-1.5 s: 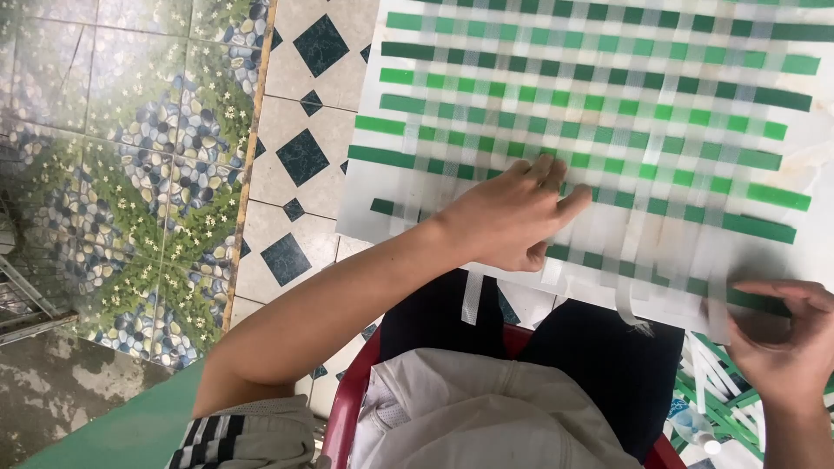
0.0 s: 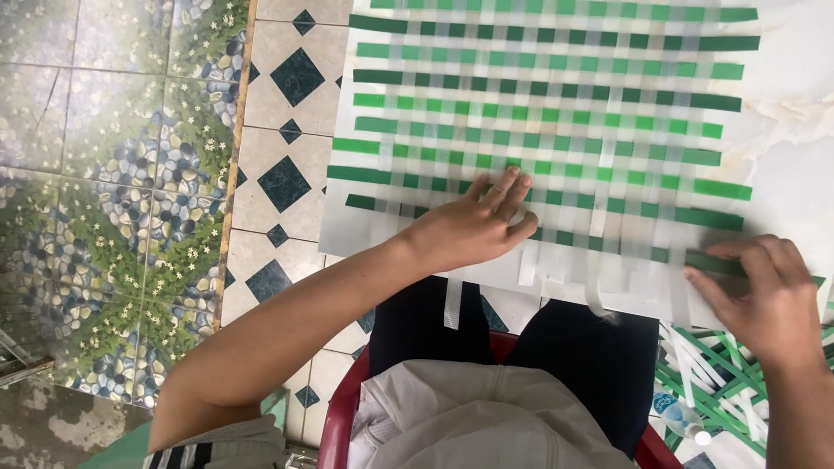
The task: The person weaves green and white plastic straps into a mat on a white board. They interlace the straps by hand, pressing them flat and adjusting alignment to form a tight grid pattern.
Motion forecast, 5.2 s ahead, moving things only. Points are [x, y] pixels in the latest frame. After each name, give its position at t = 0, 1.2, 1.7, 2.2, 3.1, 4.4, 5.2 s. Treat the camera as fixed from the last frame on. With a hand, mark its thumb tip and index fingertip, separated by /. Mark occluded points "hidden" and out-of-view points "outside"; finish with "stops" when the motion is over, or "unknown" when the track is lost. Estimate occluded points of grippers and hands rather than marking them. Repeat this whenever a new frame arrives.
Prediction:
dark green plastic strap: [563, 237] hidden hidden [573, 218] [573, 229] [553, 229] [595, 231]
left hand: [488, 212]/[509, 216] [498, 201]/[536, 188] [505, 204]/[543, 184] [515, 218]/[528, 208] [513, 216]/[524, 202] [508, 219]/[518, 209] [507, 223]/[527, 209]

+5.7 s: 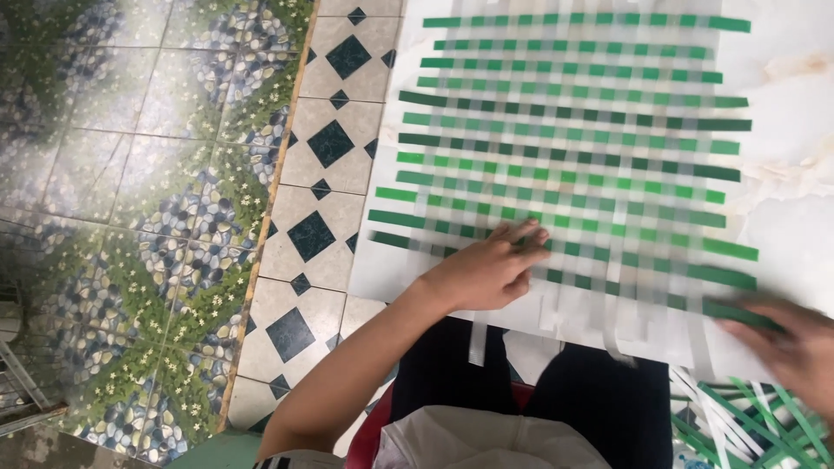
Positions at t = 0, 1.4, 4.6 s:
dark green plastic strap: [584, 283] [537, 283] hidden
left hand: [526, 276]/[545, 262] [519, 273]/[546, 259] [400, 157]/[405, 129]
right hand: [727, 324]/[731, 310] [700, 336]/[704, 311] unknown

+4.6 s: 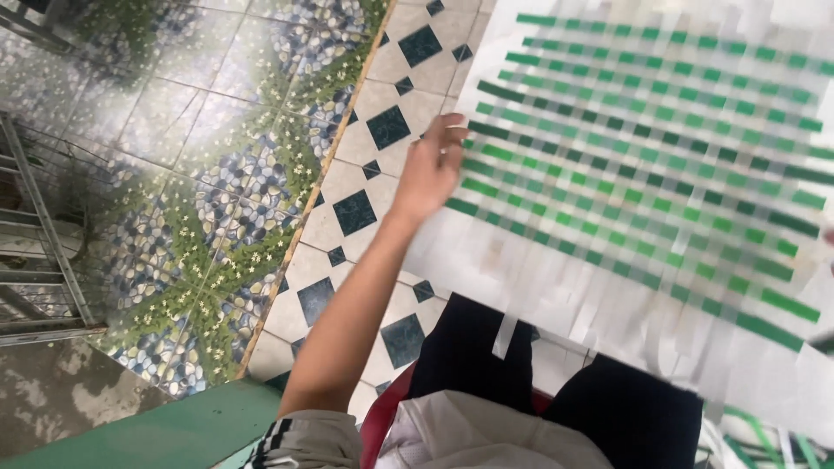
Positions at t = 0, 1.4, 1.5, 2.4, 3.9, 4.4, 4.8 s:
dark green plastic strap: hidden [802, 225] [803, 223] outside outside outside outside
left hand: [464, 153]/[473, 126] [486, 121]/[485, 113] [490, 123]/[490, 117] [483, 417]/[491, 446] [683, 410]/[739, 367] [694, 384]/[697, 363] [722, 415]/[703, 369]

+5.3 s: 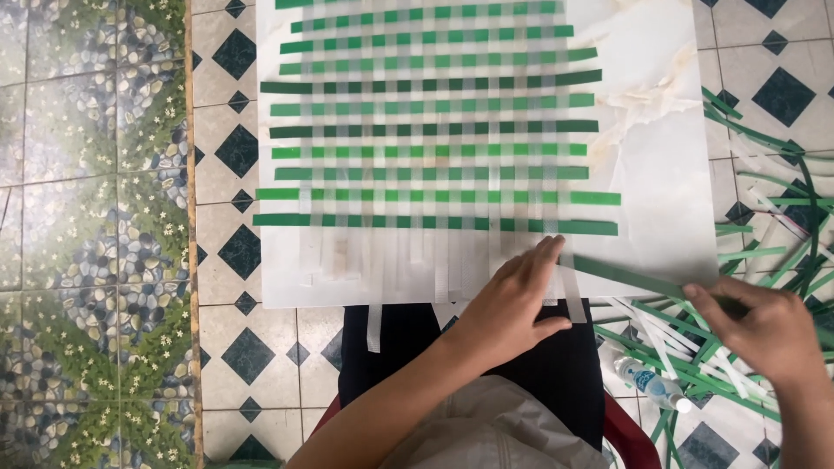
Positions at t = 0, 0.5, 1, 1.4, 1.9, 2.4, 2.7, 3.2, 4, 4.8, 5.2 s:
dark green plastic strap: [717, 302] [716, 289] [711, 283] [700, 299] [692, 280] [690, 266] [683, 264] [665, 274] [655, 277] [644, 232] [652, 227]
left hand: [566, 328]/[561, 241] [546, 282]/[550, 247] [555, 298]/[531, 230] [556, 296]/[525, 225] [544, 317]/[526, 232] [509, 317]/[523, 238] [518, 301]/[511, 237] [518, 305]/[501, 231] [487, 298]/[476, 241] [471, 274]/[481, 206] [467, 264]/[479, 207]
right hand: [695, 294]/[700, 304] [690, 281]/[711, 301] [691, 276]/[707, 291] [663, 289]/[703, 318] [648, 286]/[673, 279] [643, 274]/[664, 265] [648, 268]/[667, 280] [619, 275]/[669, 296] [620, 280]/[677, 293] [608, 237]/[624, 233] [618, 229]/[649, 232]

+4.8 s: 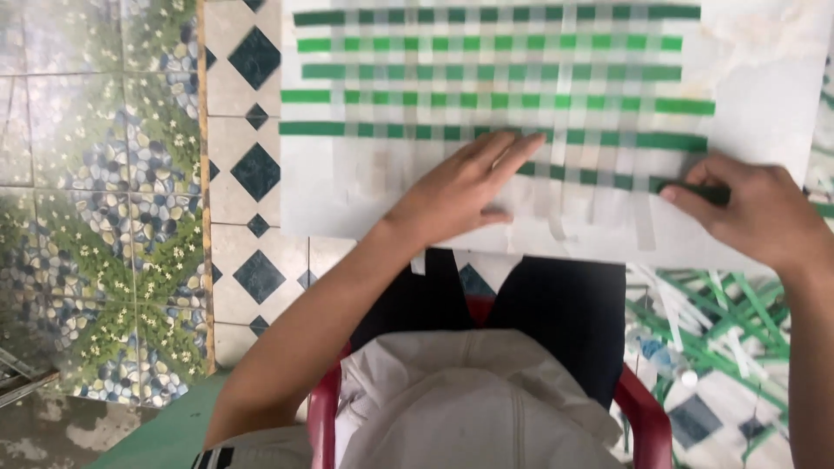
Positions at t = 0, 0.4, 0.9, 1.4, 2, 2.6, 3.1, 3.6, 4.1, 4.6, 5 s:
dark green plastic strap: [717, 195] [726, 190] [720, 191] [727, 198] [719, 191] [724, 191] [724, 179] [712, 174] [693, 175] [687, 172] [683, 171]
left hand: [508, 220]/[538, 141] [505, 209]/[536, 142] [508, 191]/[530, 151] [512, 213]/[532, 155] [511, 209]/[517, 165] [507, 190]/[510, 157] [505, 215]/[516, 165] [492, 191]/[511, 152] [484, 191]/[508, 136] [473, 161]/[506, 144] [482, 167]/[495, 162]
right hand: [672, 196]/[690, 193] [684, 188]/[720, 195] [668, 205]/[700, 175] [663, 207]/[683, 181] [694, 201]/[712, 182] [684, 200]/[701, 177] [659, 188]/[668, 168] [663, 189]/[673, 159] [525, 182]/[523, 169] [530, 180]/[529, 172] [529, 180]/[533, 169]

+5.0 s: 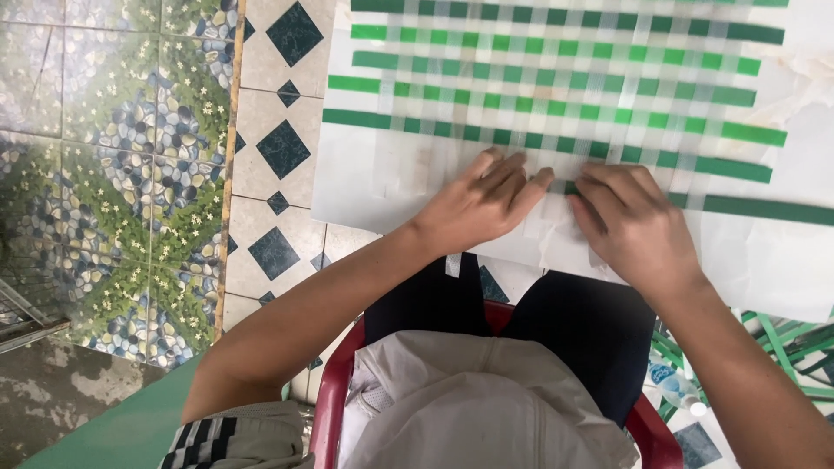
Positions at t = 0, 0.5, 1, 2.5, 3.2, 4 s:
dark green plastic strap: [748, 207] [738, 214] [739, 224] [694, 224] [720, 216] [703, 199]
left hand: [526, 176]/[542, 173] [517, 181]/[534, 176] [518, 178]/[519, 184] [513, 196]/[516, 178] [515, 196]/[516, 182] [489, 209]/[511, 143]
right hand: [574, 195]/[580, 184] [573, 193]/[578, 179] [578, 193]/[580, 190] [702, 196]/[695, 170] [734, 231]/[757, 218] [733, 216]/[757, 198]

